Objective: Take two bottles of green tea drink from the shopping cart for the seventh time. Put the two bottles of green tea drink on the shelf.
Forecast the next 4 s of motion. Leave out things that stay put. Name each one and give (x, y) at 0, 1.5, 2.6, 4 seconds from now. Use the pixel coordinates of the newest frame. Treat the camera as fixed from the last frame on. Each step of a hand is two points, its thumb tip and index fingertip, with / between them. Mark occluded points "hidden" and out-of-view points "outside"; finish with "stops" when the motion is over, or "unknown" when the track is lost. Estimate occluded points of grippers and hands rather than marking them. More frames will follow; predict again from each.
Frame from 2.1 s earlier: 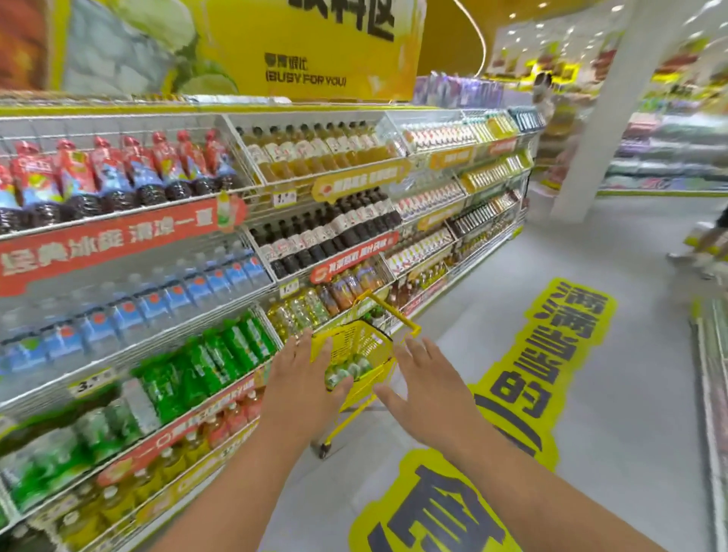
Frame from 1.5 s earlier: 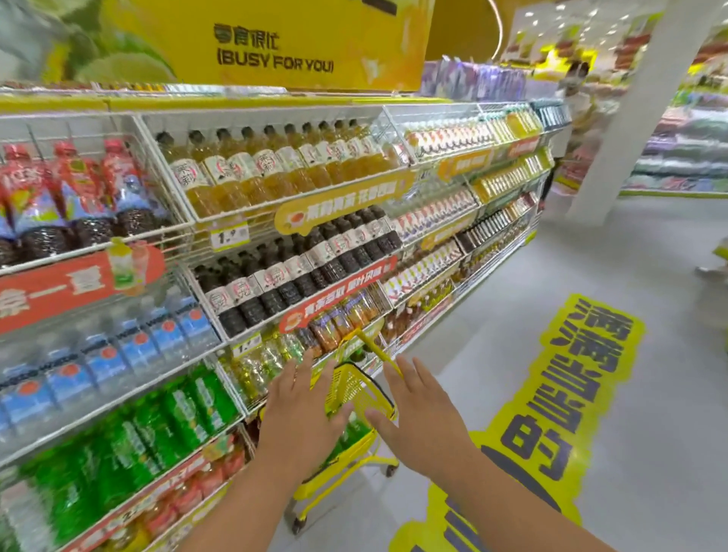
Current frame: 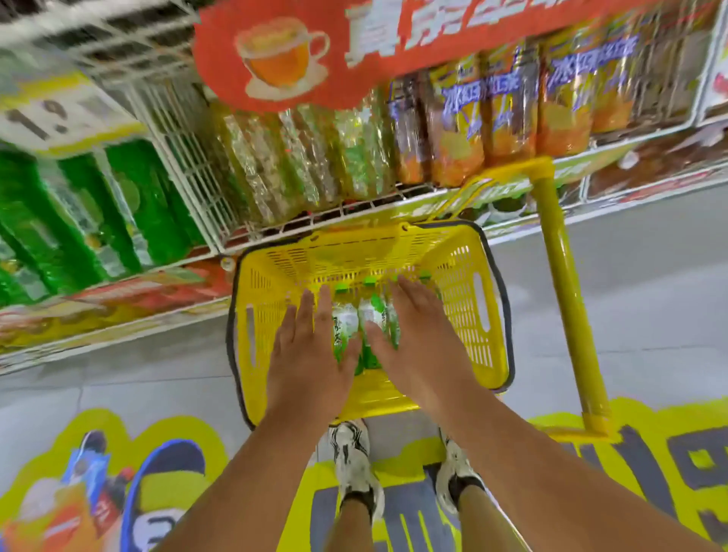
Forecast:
green tea bottle: (346, 328) (330, 322) hidden hidden
left hand: (357, 332)/(318, 282) (343, 332)/(326, 332) unknown
right hand: (368, 319)/(393, 278) (365, 326)/(379, 323) unknown

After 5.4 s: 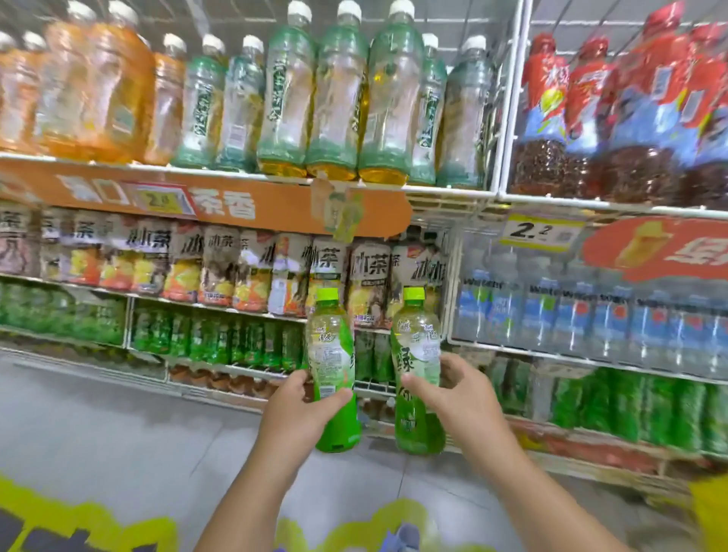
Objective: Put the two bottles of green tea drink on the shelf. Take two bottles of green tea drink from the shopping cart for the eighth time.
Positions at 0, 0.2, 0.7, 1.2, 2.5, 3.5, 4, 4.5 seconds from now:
green tea bottle: (332, 370) (334, 385) (337, 380) (349, 359) (349, 354) (349, 354) hidden hidden
green tea bottle: (417, 371) (394, 391) (373, 401) (379, 366) (375, 355) (375, 355) hidden hidden
left hand: (354, 394)/(335, 379) (348, 405)/(334, 393) (348, 391)/(341, 386) (358, 361)/(342, 359) (339, 364)/(332, 349) (353, 449)/(337, 388) outside outside
right hand: (401, 381)/(416, 366) (378, 395)/(392, 381) (359, 401)/(368, 392) (366, 361)/(383, 361) (357, 361)/(374, 348) (394, 457)/(421, 406) outside outside

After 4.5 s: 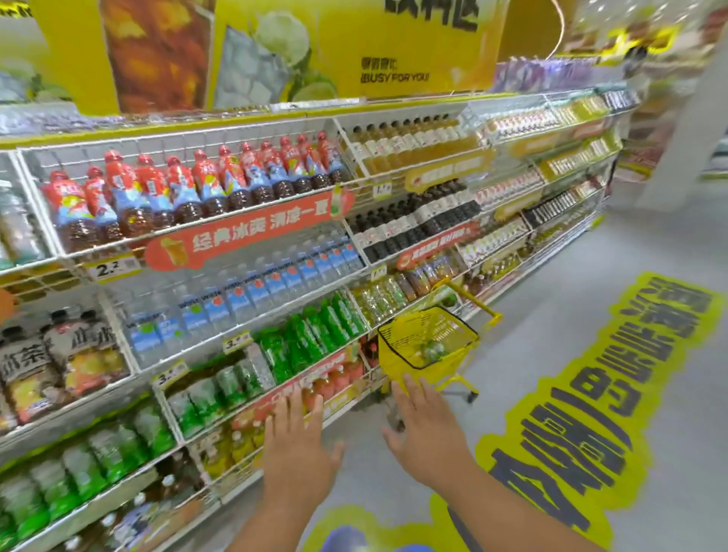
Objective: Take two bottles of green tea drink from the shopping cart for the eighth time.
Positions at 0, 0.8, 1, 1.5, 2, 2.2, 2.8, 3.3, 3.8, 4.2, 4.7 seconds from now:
green tea bottle: hidden hidden hidden hidden (437, 341) (437, 341) (437, 341) (430, 352) (428, 357) (426, 340) (435, 283)
green tea bottle: hidden hidden hidden hidden (447, 324) (447, 324) (447, 324) (441, 334) (439, 339) (441, 317) (466, 259)
left hand: (351, 449)/(325, 421) (509, 286)/(493, 263) (515, 269)/(499, 248) (495, 268)/(475, 256) (464, 303)/(446, 292) (454, 322)/(436, 311) (440, 344)/(424, 335) (439, 352)/(420, 355) (437, 358)/(425, 362) (434, 340)/(421, 344) (447, 283)/(432, 288)
right hand: (390, 434)/(404, 401) (532, 292)/(543, 281) (531, 274)/(541, 261) (508, 271)/(506, 256) (468, 302)/(463, 291) (456, 320)/(451, 310) (441, 341)/(435, 331) (440, 349)/(441, 349) (436, 356)/(441, 354) (434, 334)/(437, 336) (456, 280)/(455, 280)

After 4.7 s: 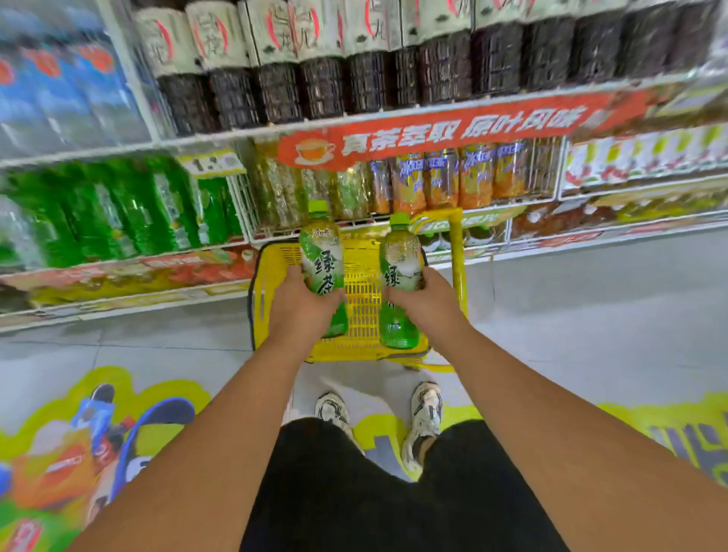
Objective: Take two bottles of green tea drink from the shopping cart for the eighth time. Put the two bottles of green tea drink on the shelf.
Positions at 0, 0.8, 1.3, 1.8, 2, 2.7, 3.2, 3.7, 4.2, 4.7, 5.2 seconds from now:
green tea bottle: (324, 270) (190, 126) hidden hidden hidden hidden hidden outside outside outside outside
green tea bottle: (399, 281) hidden hidden hidden hidden hidden hidden hidden outside outside outside
left hand: (347, 288)/(314, 274) (388, 145)/(151, 103) unknown

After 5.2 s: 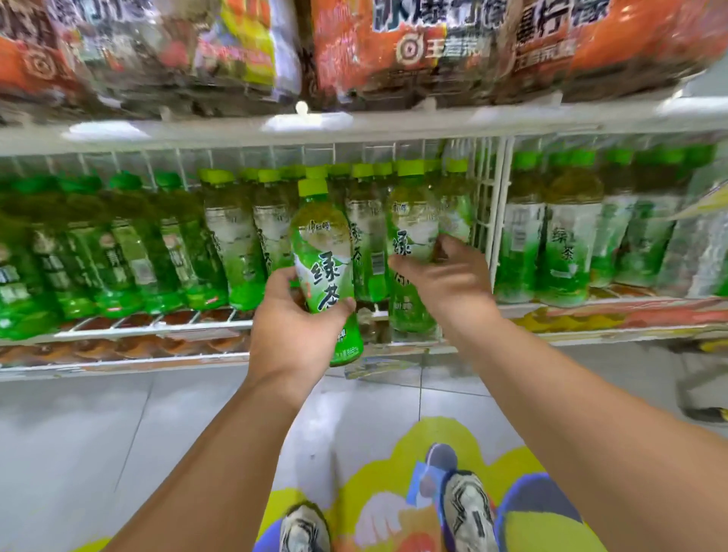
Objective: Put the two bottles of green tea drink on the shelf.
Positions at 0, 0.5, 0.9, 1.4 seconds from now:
green tea bottle: (326, 271) (334, 248) (345, 238) (346, 243)
green tea bottle: (413, 248) (413, 232) stops
left hand: (348, 297)/(314, 277) (355, 272)/(328, 257) (368, 264)/(336, 257) (366, 273)/(322, 251)
right hand: (393, 256)/(415, 254) (404, 238)/(425, 228) (402, 250)/(426, 226) (403, 268)/(435, 239)

